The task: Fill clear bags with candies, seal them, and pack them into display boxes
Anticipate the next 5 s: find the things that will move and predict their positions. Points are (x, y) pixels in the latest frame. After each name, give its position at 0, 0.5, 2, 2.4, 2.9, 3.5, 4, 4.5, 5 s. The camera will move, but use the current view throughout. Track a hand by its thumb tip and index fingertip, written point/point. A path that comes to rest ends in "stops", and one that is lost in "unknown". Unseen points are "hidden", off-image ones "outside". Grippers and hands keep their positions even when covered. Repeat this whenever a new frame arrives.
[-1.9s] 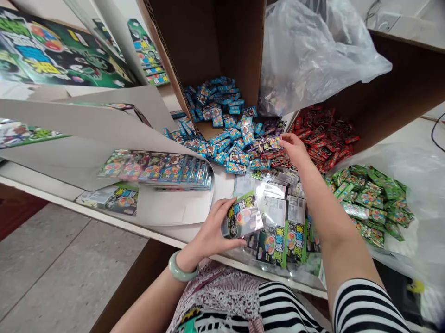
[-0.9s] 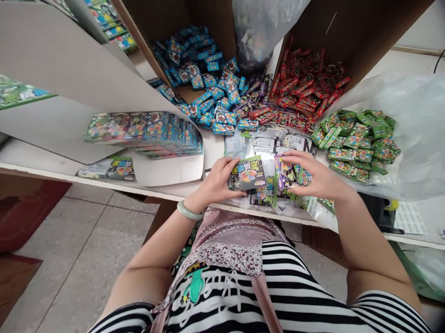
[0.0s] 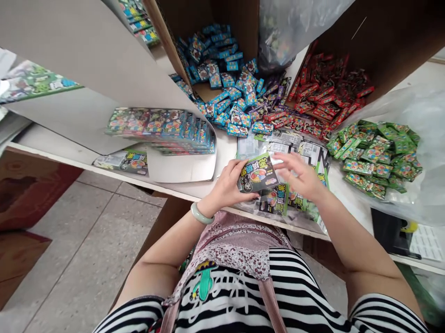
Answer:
clear bag with printed card: (259, 173) (250, 173) (262, 185) (261, 191) (263, 184) (261, 211) (254, 221) (249, 223) (248, 226)
blue candy pack: (262, 128) (260, 128) (294, 192) (293, 193) (279, 178) (264, 185) (260, 194) (254, 199) (253, 202)
left hand: (259, 197)/(251, 159) (252, 195)/(244, 156) (257, 207)/(259, 169) (255, 213)/(257, 172) (259, 207)/(254, 170) (258, 203)/(246, 174) (243, 196)/(241, 194) (245, 202)/(242, 199) (246, 206)/(243, 207)
right hand: (278, 167)/(269, 156) (259, 133)/(265, 126) (301, 206)/(286, 180) (297, 206)/(280, 184) (277, 202)/(274, 172) (277, 194)/(283, 178) (271, 199)/(276, 181) (263, 203)/(267, 199) (262, 203)/(265, 207)

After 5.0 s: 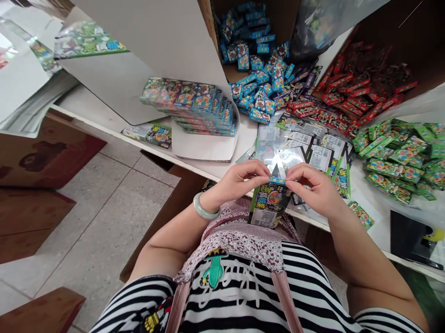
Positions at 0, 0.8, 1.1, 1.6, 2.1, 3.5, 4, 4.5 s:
clear bag with printed card: (269, 203) (271, 194) (273, 195) (274, 196) (272, 201) (192, 91) hidden hidden
stack of filled candy bags: (191, 105) (191, 105) (191, 105) (191, 105) (191, 105) (198, 110) (198, 109) (201, 129)
left hand: (270, 182)/(265, 185) (263, 174)/(265, 169) (264, 174)/(267, 169) (269, 175)/(269, 170) (273, 175)/(271, 176) (188, 107)/(195, 91) (153, 85)/(164, 99) unknown
right hand: (285, 183)/(287, 187) (343, 190)/(337, 181) (359, 191)/(355, 188) (370, 188)/(368, 192) (279, 171)/(282, 175) (218, 96)/(220, 111) (201, 93)/(209, 104) (212, 143)/(227, 109)

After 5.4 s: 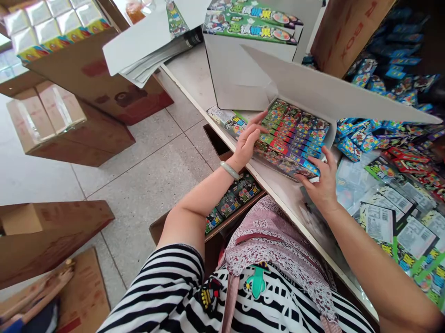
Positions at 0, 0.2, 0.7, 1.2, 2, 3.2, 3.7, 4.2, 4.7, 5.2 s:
stack of filled candy bags: (292, 138) (291, 137) (291, 136) (291, 142) (293, 146) (284, 143) (279, 132) stops
open display box with lid: (293, 138) (292, 138) (293, 136) (293, 141) (294, 142) (286, 141) (279, 134) stops
white sheet of round stickers: (417, 325) (417, 325) (417, 325) (417, 325) (417, 325) (417, 325) (417, 325) (417, 325) (405, 308) (436, 322)
green candy pack: (431, 321) (431, 321) (431, 321) (431, 321) (431, 321) (431, 321) (431, 321) (422, 312) (392, 285) (392, 285)
left hand: (257, 132)/(271, 128) (255, 139)/(264, 130) (258, 143)/(263, 127) (294, 139)/(292, 128) (291, 143)/(286, 133) (290, 138)/(286, 118) (317, 165)/(331, 150) (419, 288)/(416, 283) (436, 294)/(434, 284) outside
right hand: (297, 173)/(307, 156) (294, 174)/(302, 158) (301, 175)/(300, 164) unknown

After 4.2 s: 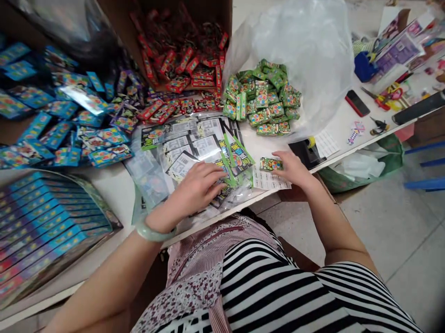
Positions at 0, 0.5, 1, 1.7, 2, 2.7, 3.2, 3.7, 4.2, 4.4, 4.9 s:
white sheet of round stickers: (270, 176) (270, 170) (272, 163) (271, 142) (253, 162) (247, 186) (241, 188) (236, 182) (235, 185) (235, 193) (234, 187)
left hand: (224, 184)/(229, 179) (258, 153)/(254, 150) (261, 141)/(261, 141) (250, 109)/(242, 105) (241, 141)/(236, 130) (225, 163)/(220, 162) (225, 168)/(217, 170) (225, 171)/(219, 171) (229, 173)/(221, 174) (226, 171)/(219, 177) (229, 175)/(223, 176)
right hand: (273, 170)/(272, 156) (281, 166)/(285, 156) (285, 155)/(290, 146) (295, 129)/(307, 111) (277, 146)/(277, 134) (265, 156)/(266, 157) (260, 163)/(263, 169) (253, 169)/(256, 170) (249, 173)/(251, 175) (248, 173)/(251, 177) (245, 176)/(246, 173)

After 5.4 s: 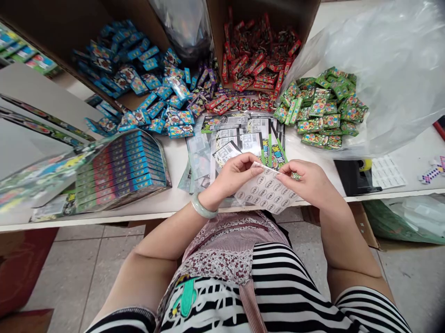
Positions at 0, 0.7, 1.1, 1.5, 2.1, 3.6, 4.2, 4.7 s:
white sheet of round stickers: (266, 189) (268, 191) (264, 188) (264, 188) (261, 191) (282, 181) (289, 188) (288, 177)
green candy pack: (295, 175) (295, 175) (295, 175) (295, 175) (295, 175) (295, 175) (295, 175) (305, 174)
left hand: (268, 169)/(260, 169) (266, 170)/(259, 173) (265, 170)/(259, 173) (264, 172)/(259, 173) (263, 171)/(252, 175) (274, 168)/(267, 164) (277, 174)/(272, 169) (275, 163)/(266, 159)
right hand: (278, 175)/(280, 179) (280, 175)/(280, 175) (279, 174)/(279, 175) (280, 174)/(278, 175) (277, 173)/(275, 172) (295, 176)/(301, 178) (298, 178)/(303, 184) (307, 178)/(300, 168)

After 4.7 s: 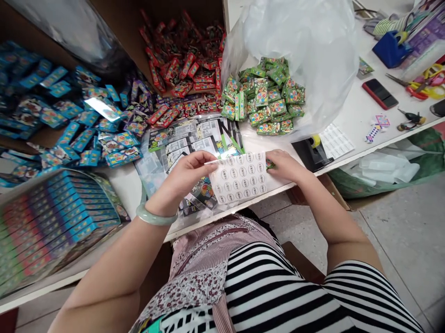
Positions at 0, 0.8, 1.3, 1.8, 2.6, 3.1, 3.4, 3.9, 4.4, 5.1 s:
white sheet of round stickers: (238, 178) (265, 168) (270, 178) stops
green candy pack: (270, 165) (270, 169) (266, 167) (279, 168) stops
clear bag with printed card: hidden hidden hidden hidden (208, 191) (163, 205) (153, 200) (142, 204) (172, 228) (176, 246)
left hand: (222, 167)/(217, 165) (254, 153)/(255, 154) unknown
right hand: (271, 169)/(263, 161) (273, 176)/(272, 166) (271, 165)/(268, 159) (191, 156)/(187, 154) (189, 184)/(179, 170) (152, 192)/(161, 183) (131, 201)/(149, 195) (141, 214)/(158, 201) (179, 226)/(189, 215) (175, 205)/(187, 202)

